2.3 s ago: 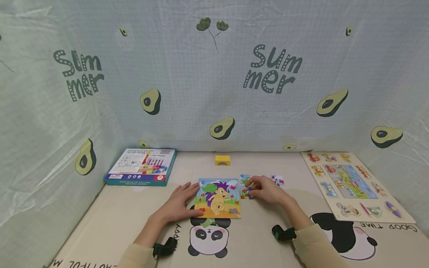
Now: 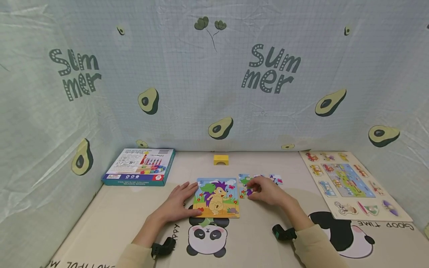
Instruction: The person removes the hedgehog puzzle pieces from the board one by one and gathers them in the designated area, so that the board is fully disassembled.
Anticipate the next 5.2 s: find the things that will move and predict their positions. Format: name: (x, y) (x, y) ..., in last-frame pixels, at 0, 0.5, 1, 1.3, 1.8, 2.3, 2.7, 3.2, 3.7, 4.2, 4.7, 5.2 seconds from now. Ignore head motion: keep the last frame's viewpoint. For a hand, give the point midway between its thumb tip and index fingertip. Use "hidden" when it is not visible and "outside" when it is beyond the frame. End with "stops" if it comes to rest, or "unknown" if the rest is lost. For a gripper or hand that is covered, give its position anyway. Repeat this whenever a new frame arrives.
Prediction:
right hand: (245, 192) (244, 191) (240, 187) (233, 186) (218, 189) (213, 194) (212, 196) (212, 196) (212, 196) (212, 194) (210, 191) (210, 187)

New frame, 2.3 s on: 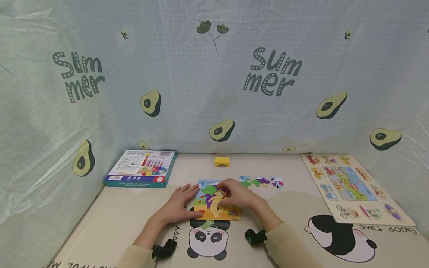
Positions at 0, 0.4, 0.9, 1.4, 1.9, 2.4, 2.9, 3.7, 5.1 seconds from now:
puzzle piece with hedgehog body: (218, 198) (218, 198) (217, 198) (217, 198) (217, 197) (218, 195) (218, 192) (228, 181) (254, 189)
right hand: (214, 196) (213, 198) (213, 198) (213, 198) (213, 196) (212, 193) (212, 189) (222, 178) (250, 183)

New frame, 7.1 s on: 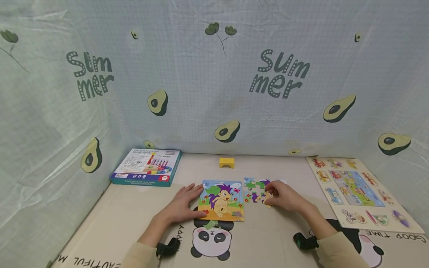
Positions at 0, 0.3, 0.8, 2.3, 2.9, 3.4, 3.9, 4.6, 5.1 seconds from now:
puzzle piece with hedgehog nose and flowers: (235, 199) (235, 199) (235, 199) (235, 199) (233, 198) (233, 196) (232, 196) (238, 192) (248, 192)
right hand: (262, 196) (262, 196) (254, 188) (229, 199) (228, 200) (228, 197) (229, 196) (236, 190) (244, 189)

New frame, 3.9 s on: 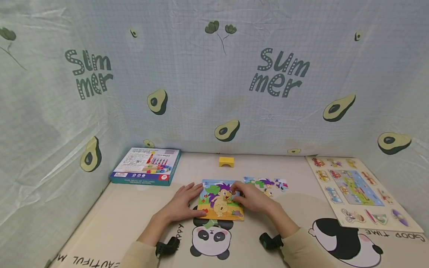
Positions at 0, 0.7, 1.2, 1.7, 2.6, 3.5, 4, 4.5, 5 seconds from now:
puzzle piece with hedgehog nose and flowers: (232, 195) (237, 192) (248, 191) (261, 190) (282, 194) (282, 196) stops
right hand: (228, 195) (235, 189) (243, 188) (257, 188) (279, 194) (280, 198) (283, 199) (281, 194) (261, 187)

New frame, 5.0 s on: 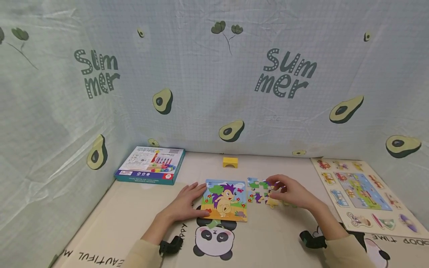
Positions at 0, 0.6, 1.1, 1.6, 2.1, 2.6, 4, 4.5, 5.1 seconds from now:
right hand: (265, 189) (231, 190) (215, 195) (210, 203) (207, 205) (206, 207) (205, 205) (207, 202) (209, 197)

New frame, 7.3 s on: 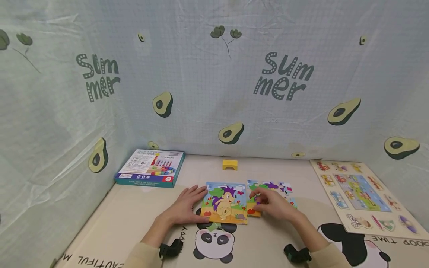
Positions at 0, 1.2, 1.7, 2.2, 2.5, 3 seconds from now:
right hand: (248, 203) (250, 210) (250, 215) (249, 214) (248, 210) (243, 204)

